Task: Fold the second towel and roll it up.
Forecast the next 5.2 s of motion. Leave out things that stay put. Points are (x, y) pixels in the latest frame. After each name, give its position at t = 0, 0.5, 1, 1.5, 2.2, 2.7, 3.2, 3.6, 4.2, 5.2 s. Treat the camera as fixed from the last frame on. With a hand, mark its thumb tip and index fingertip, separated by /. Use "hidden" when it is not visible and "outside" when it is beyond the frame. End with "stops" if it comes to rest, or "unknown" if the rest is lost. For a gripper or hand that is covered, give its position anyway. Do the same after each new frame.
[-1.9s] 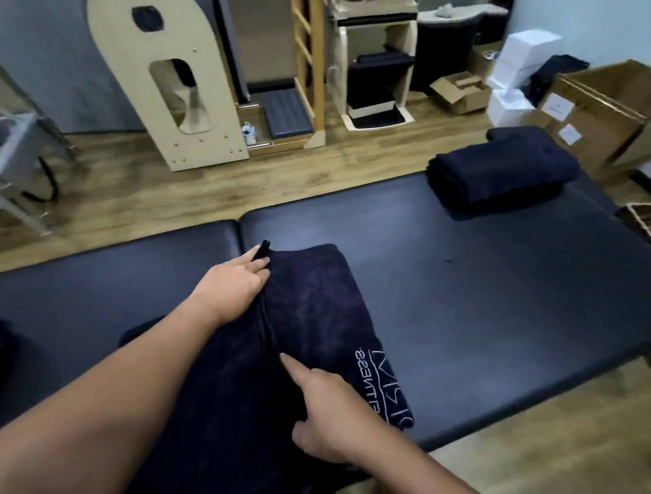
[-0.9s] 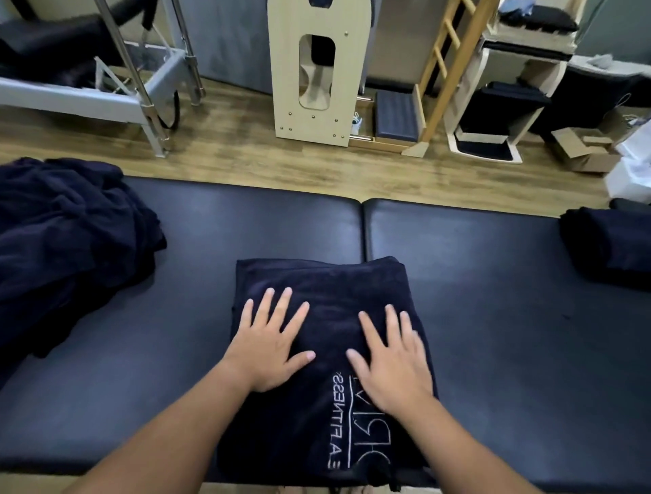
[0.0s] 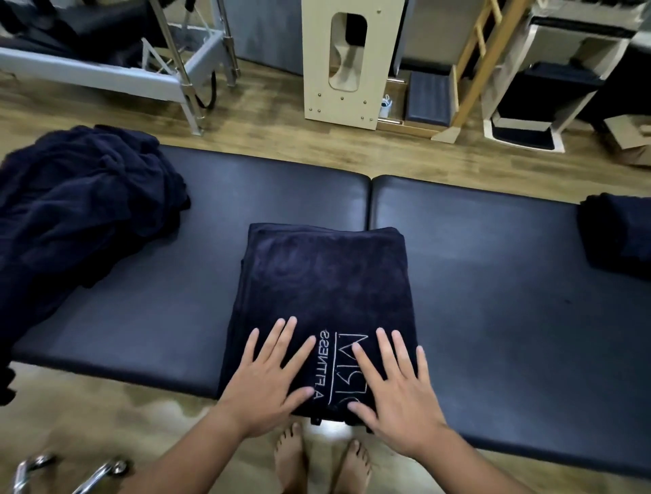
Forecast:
dark blue towel with white logo: (322, 321) (333, 325) (325, 253) (331, 238) (320, 235) (310, 232) (308, 221) (304, 226) (317, 226) outside
left hand: (313, 387)/(309, 338) (244, 391)/(266, 367) (263, 239)/(267, 221) (290, 236)/(280, 224) (256, 224)/(254, 220) (260, 206)/(248, 217) (270, 218)/(250, 219) (228, 263)/(234, 243) (293, 242)/(273, 219) (577, 309)/(532, 269)
right hand: (351, 408)/(359, 346) (409, 410)/(386, 363) (394, 235)/(393, 225) (387, 217)/(401, 226) (358, 257)/(377, 229) (356, 257)/(372, 221) (355, 244)/(383, 224) (371, 247)/(383, 225) (359, 254)/(386, 239) (624, 334)/outside

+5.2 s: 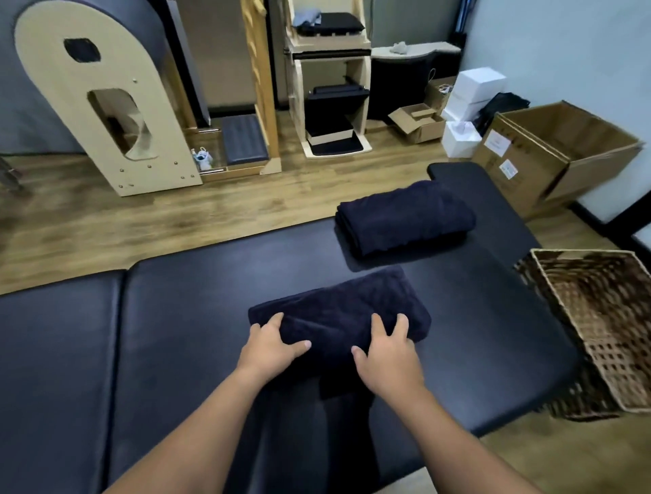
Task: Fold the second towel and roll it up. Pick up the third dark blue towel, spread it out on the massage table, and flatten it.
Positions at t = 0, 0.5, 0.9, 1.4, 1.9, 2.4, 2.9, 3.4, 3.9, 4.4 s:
dark blue towel with white logo: (341, 318) (415, 274) (449, 253) (445, 256) (398, 276) stops
left hand: (311, 342)/(280, 312) (392, 295)/(360, 272) (403, 267)/(381, 256) (387, 289)/(372, 281) (333, 456)/(336, 485) outside outside outside outside outside
right hand: (354, 346)/(378, 313) (419, 298)/(444, 271) (450, 281)/(456, 247) (442, 278)/(443, 255) (383, 412)/(362, 388) outside outside outside outside outside

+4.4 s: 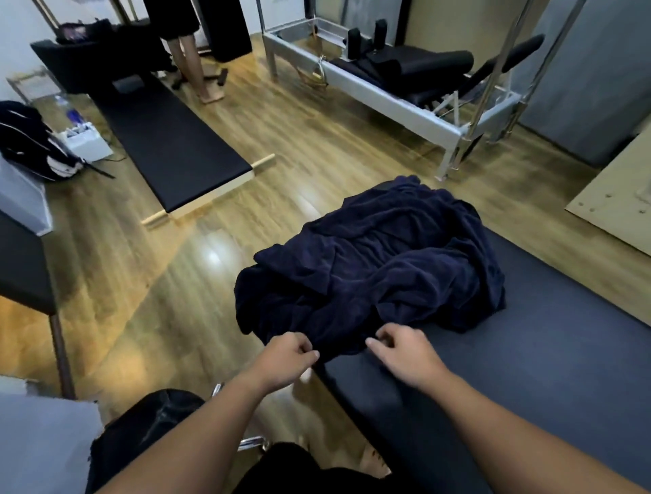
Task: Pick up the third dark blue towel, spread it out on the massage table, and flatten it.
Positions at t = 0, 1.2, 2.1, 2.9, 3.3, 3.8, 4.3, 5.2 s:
dark blue towel with white logo: (381, 277) (396, 292) (465, 337) (559, 417) (572, 441) outside outside outside
left hand: (316, 353)/(309, 362) (433, 361)/(427, 356) (606, 368)/outside (622, 405)/(614, 402) outside outside outside outside
right hand: (367, 339)/(376, 342) (509, 396)/(505, 367) (586, 493)/(614, 454) outside outside outside outside outside

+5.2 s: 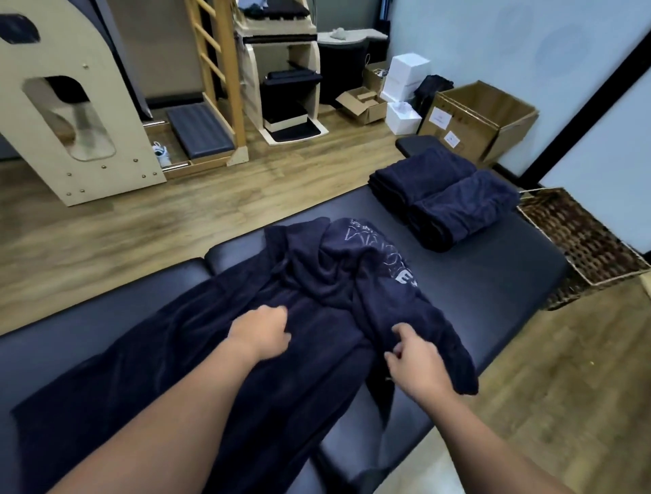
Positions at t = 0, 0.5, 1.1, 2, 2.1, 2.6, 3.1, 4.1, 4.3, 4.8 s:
dark blue towel with white logo: (280, 362) (273, 357) (189, 405) outside outside outside outside outside outside outside
left hand: (290, 333)/(281, 327) (124, 484)/(123, 480) outside outside outside outside outside/(47, 493) (159, 350)/(152, 348) (175, 298)/(165, 298) (196, 334)/(184, 331)
right hand: (389, 353)/(393, 332) (227, 414)/(223, 399) (93, 410)/(84, 408) outside outside outside (198, 443)/(221, 405) (216, 461)/(237, 470) (243, 453)/(246, 462) (262, 428)/(273, 434)

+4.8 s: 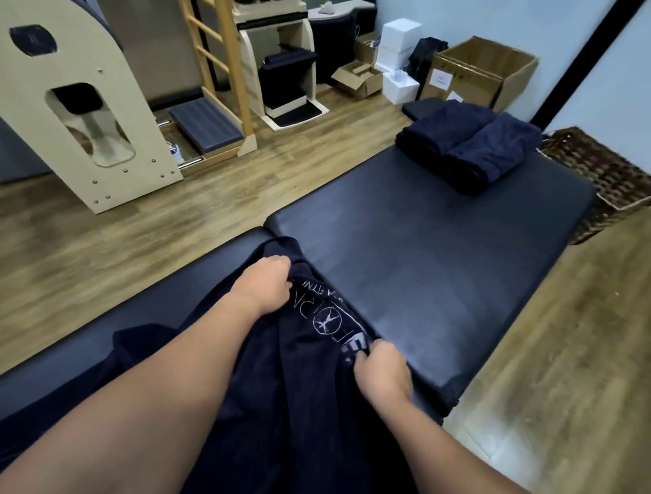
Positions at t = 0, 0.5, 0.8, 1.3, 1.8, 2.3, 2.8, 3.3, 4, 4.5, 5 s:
dark blue towel with white logo: (249, 413) (315, 367) (332, 355) (410, 299) (379, 303) (383, 287) (413, 242) (402, 236) (350, 228) (355, 254) (347, 306)
left hand: (289, 280)/(280, 276) (345, 280)/(336, 282) (356, 278)/(355, 255) (406, 179)/(409, 169) (392, 244)/(377, 226) (376, 224)/(373, 225) (402, 174)/(396, 184) (390, 174)/(387, 175) (403, 210)/(392, 192) (436, 259)/(430, 252) (425, 305)/(418, 313)
right hand: (362, 350)/(369, 356) (423, 309)/(429, 322) (431, 311)/(429, 304) (528, 226)/(540, 224) (500, 277)/(507, 261) (494, 264)/(495, 265) (484, 232)/(499, 233) (453, 221)/(452, 199) (470, 210)/(468, 208) (475, 202)/(471, 206) (460, 268)/(454, 257)

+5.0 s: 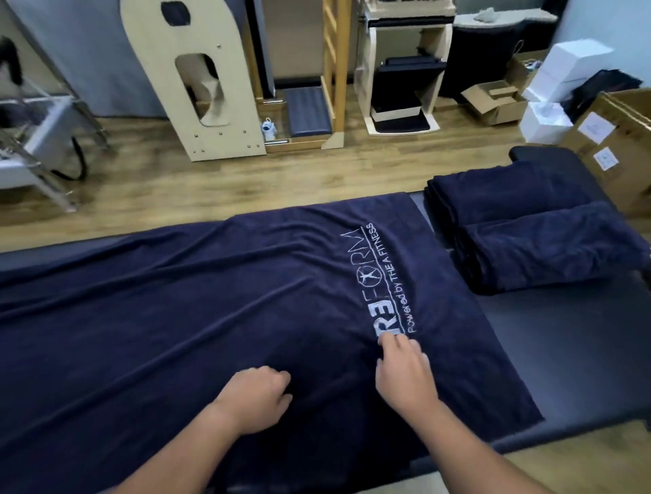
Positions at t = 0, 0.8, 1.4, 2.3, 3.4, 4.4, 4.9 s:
dark blue towel with white logo: (198, 341) (145, 381) (123, 412) (116, 436) outside (46, 358) (58, 324)
left hand: (291, 389)/(275, 393) outside/(143, 468) outside outside outside outside outside
right hand: (382, 372)/(381, 355) (277, 466)/(279, 464) outside outside/(265, 488) outside (89, 289)/(101, 277) (113, 232)/(111, 231)

